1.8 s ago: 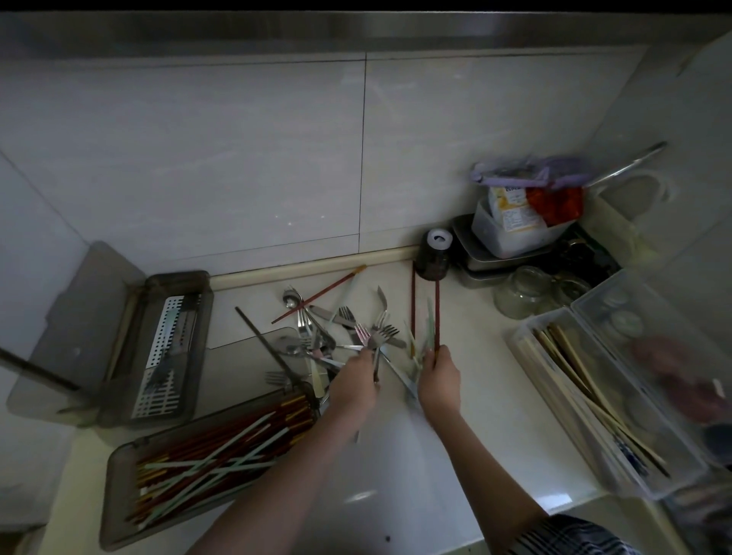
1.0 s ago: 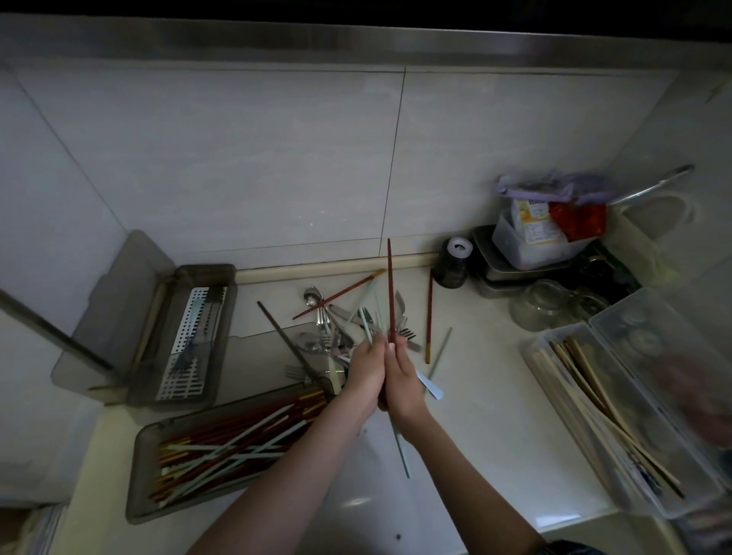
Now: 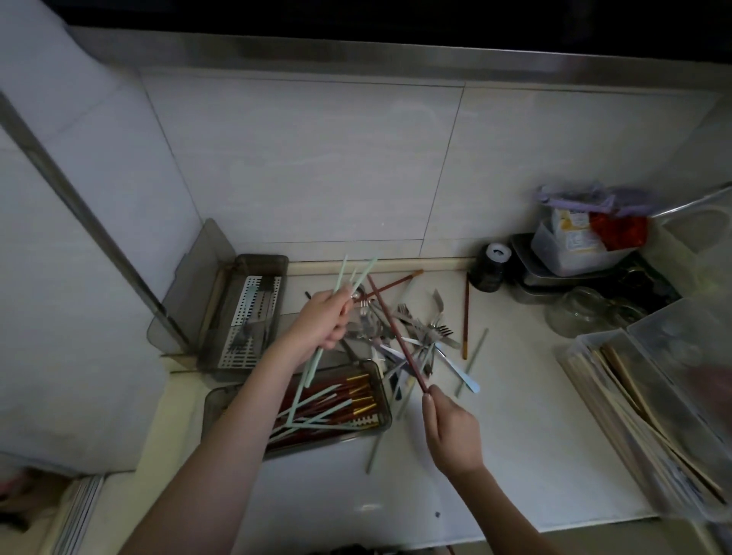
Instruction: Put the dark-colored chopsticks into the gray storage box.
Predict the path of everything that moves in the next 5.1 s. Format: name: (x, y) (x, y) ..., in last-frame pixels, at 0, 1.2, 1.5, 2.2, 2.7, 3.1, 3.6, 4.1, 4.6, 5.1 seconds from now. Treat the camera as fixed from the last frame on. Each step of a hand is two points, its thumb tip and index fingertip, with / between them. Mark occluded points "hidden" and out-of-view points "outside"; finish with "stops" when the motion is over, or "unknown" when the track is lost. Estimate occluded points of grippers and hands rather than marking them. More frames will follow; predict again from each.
bunch of mint green chopsticks: (321, 340) (295, 368) (280, 337) (274, 345) (258, 335) (240, 336) (243, 341) (300, 356) (305, 403) hidden
mint green chopstick: hidden (333, 339) (383, 333) (299, 420) hidden hidden hidden hidden hidden hidden
left hand: (354, 286)/(350, 316) (342, 327)/(346, 346) (298, 303)/(302, 326) (274, 286)/(281, 306) (219, 285)/(246, 299) (188, 282)/(221, 295) (182, 293)/(223, 300) (302, 356)/(305, 355) (302, 404)/(312, 394) (351, 378)/(361, 369)
right hand: (425, 397)/(425, 412) (355, 319)/(343, 330) (405, 318)/(393, 326) (295, 366)/(293, 372) (314, 361)/(302, 373) (344, 402)/(312, 391) (322, 380)/(314, 387) (333, 350)/(333, 331) (392, 366)/(378, 357) (471, 362)/(468, 351)

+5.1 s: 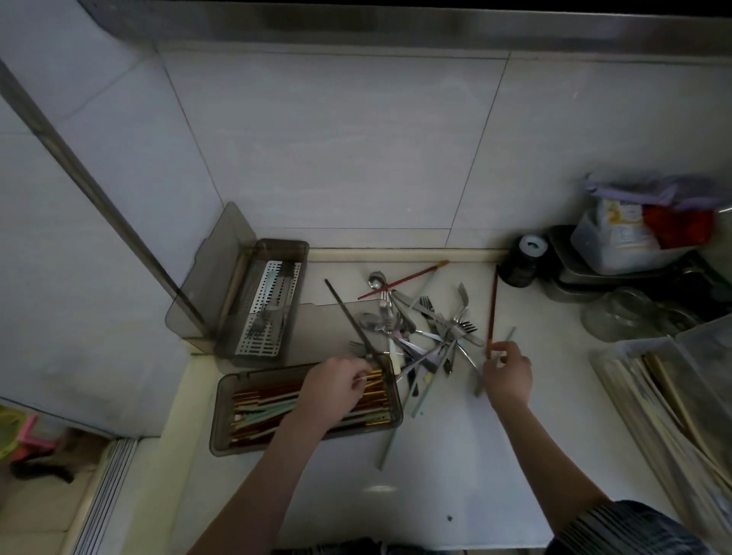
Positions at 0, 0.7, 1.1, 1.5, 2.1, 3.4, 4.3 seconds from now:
mint green chopstick: (496, 360) (501, 367) (507, 378) (504, 380) (444, 343) (322, 413) hidden
mint green chopstick: (393, 431) (399, 421) (402, 415) (435, 327) (394, 303) (266, 375) hidden
left hand: (365, 374)/(375, 364) (411, 384)/(405, 373) (427, 377)/(427, 361) (439, 328)/(451, 344) (398, 307)/(406, 322) (293, 346)/(312, 351) (389, 339)/(400, 335)
right hand: (493, 363)/(491, 350) (506, 371)/(499, 370) (513, 371)/(514, 363) (512, 374)/(518, 372) (435, 334)/(431, 324) (381, 372)/(366, 370) (494, 348)/(489, 338)

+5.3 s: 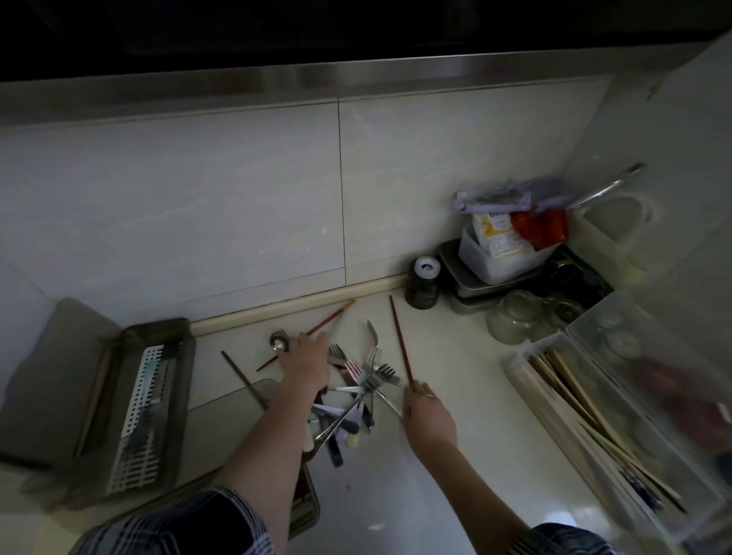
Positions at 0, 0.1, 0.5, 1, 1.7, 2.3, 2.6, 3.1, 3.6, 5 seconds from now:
red chopstick with gold end: (401, 340) (400, 344) (393, 353) (422, 353) (329, 380) (221, 498) hidden hidden hidden hidden
red chopstick with gold end: (307, 335) (307, 339) (320, 348) (319, 320) (238, 367) (107, 481) (114, 477) (246, 469) (244, 488) (220, 506)
mint green chopstick: (332, 333) (332, 333) hidden hidden (242, 338) (125, 455) (125, 459) (195, 469) (173, 495) hidden
left hand: (320, 365)/(321, 337) (315, 361)/(313, 336) (309, 363)/(315, 349) (325, 332)/(321, 330) (262, 353)/(276, 358) (115, 468)/(138, 510) (106, 485)/(128, 490) (182, 490)/(186, 519) (147, 501)/(154, 547) (164, 524)/(167, 521)
right hand: (418, 400)/(407, 385) (420, 405)/(410, 393) (428, 406)/(417, 396) (426, 395)/(422, 379) (377, 422)/(376, 447) (307, 480)/(277, 468) (285, 504)/(237, 496) (266, 441)/(265, 441) (281, 447)/(285, 446) (309, 424)/(308, 416)

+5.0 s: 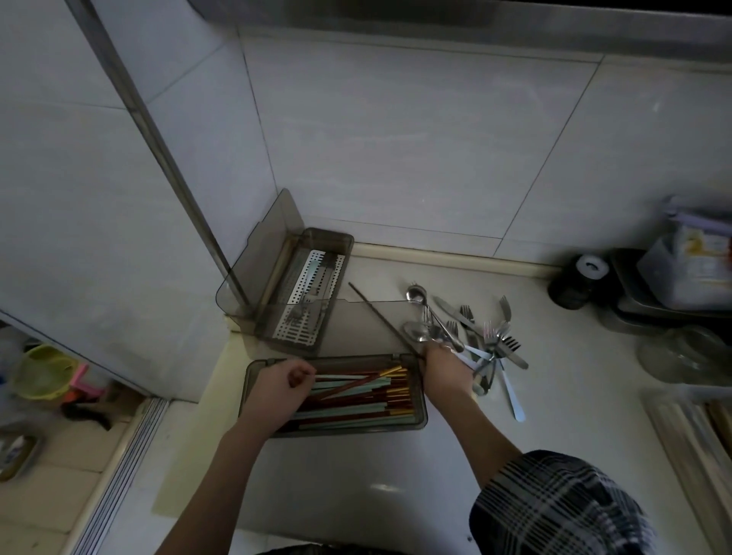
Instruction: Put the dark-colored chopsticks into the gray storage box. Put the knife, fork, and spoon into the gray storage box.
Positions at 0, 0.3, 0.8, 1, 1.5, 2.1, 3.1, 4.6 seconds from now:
dark brown chopstick: (387, 323) (482, 304) (553, 359) (674, 405) outside hidden hidden hidden
gray lidded chopstick box: (334, 396) (334, 396) (334, 396) (334, 396) (334, 396) (334, 396) (416, 388) (648, 465)
left hand: (312, 377)/(316, 376) (381, 364)/(384, 367) (572, 406)/(598, 355) (668, 420)/(672, 363) (703, 478)/outside (457, 346)/(461, 351) (331, 339)/(324, 343) (546, 375)/(548, 356)
right hand: (430, 359)/(428, 354) (456, 357)/(461, 357) (583, 419)/(578, 406) outside/(724, 472) outside (483, 379)/(485, 372) (506, 380)/(499, 385) (689, 503)/(668, 537)

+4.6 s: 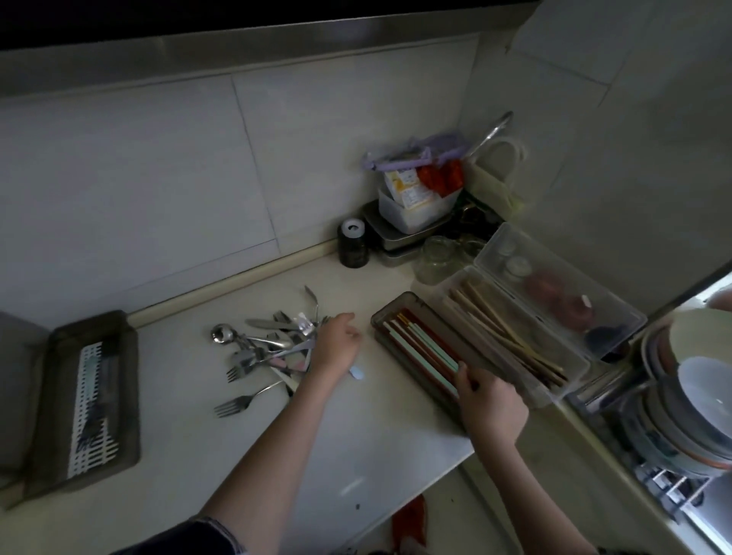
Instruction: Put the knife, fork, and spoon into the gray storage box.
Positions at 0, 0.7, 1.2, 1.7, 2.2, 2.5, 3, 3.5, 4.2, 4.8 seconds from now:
gray lidded box with white drain tray: (87, 403) (79, 404) (146, 465) (182, 455) (174, 459) stops
cream-handled knife: (280, 375) (280, 375) (275, 371) (270, 366) (258, 373) (219, 402) (157, 407) (174, 418) (162, 411) (162, 411)
steel spoon: hidden hidden hidden hidden hidden hidden hidden (311, 368) (261, 360) (235, 399)
left hand: (356, 333)/(354, 316) (144, 444)/(116, 423) (207, 485)/(195, 453) (245, 471)/(226, 433) (200, 400)/(217, 415) (188, 388)/(176, 373) (176, 439)/(185, 439) (187, 453)/(187, 438) (205, 404)/(209, 391) (232, 400)/(237, 418)
right hand: (465, 365)/(466, 396) (195, 428)/(209, 433) (291, 397)/(275, 378) (299, 374)/(296, 372) (300, 370)/(291, 384) (292, 376)/(296, 389) (264, 344)/(259, 393) (310, 380)/(323, 362) (274, 370)/(275, 367) (283, 390)/(258, 387)

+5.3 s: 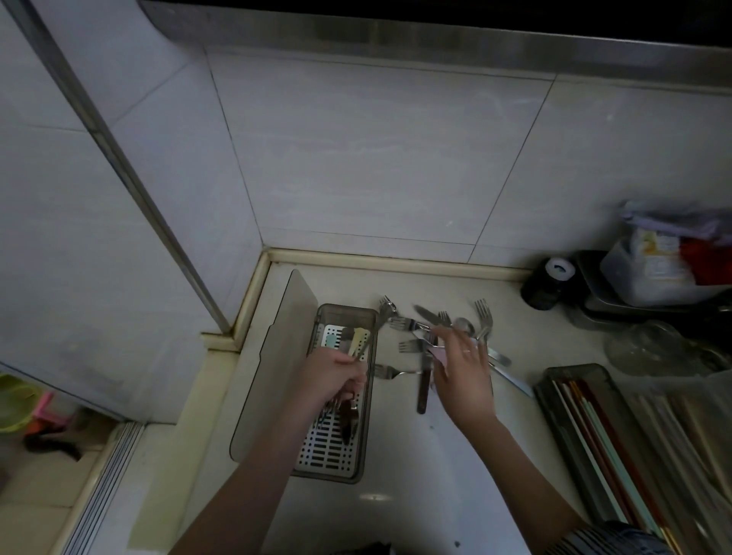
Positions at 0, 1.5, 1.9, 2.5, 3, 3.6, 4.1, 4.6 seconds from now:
steel spoon: (368, 341) (336, 361) (336, 361) (336, 361) hidden hidden hidden hidden
steel table knife: hidden hidden (457, 385) (450, 374) (379, 330) (340, 360) hidden hidden
purple-handled fork: hidden (509, 352) (519, 349) (515, 348) (488, 383) (489, 387) (366, 373) (334, 362)
left hand: (365, 366)/(365, 368) (376, 357)/(380, 348) (427, 369)/(441, 358) (457, 359)/(453, 350) (374, 344)/(378, 359) (328, 393)/(329, 364) (383, 379)/(380, 385) (331, 373)/(333, 377)
right hand: (440, 363)/(432, 335) (539, 348)/(537, 341) (563, 339)/(559, 330) (568, 322)/(573, 318) (489, 347)/(492, 342) (501, 396)/(495, 388) (382, 372)/(375, 372) (448, 397)/(455, 407)

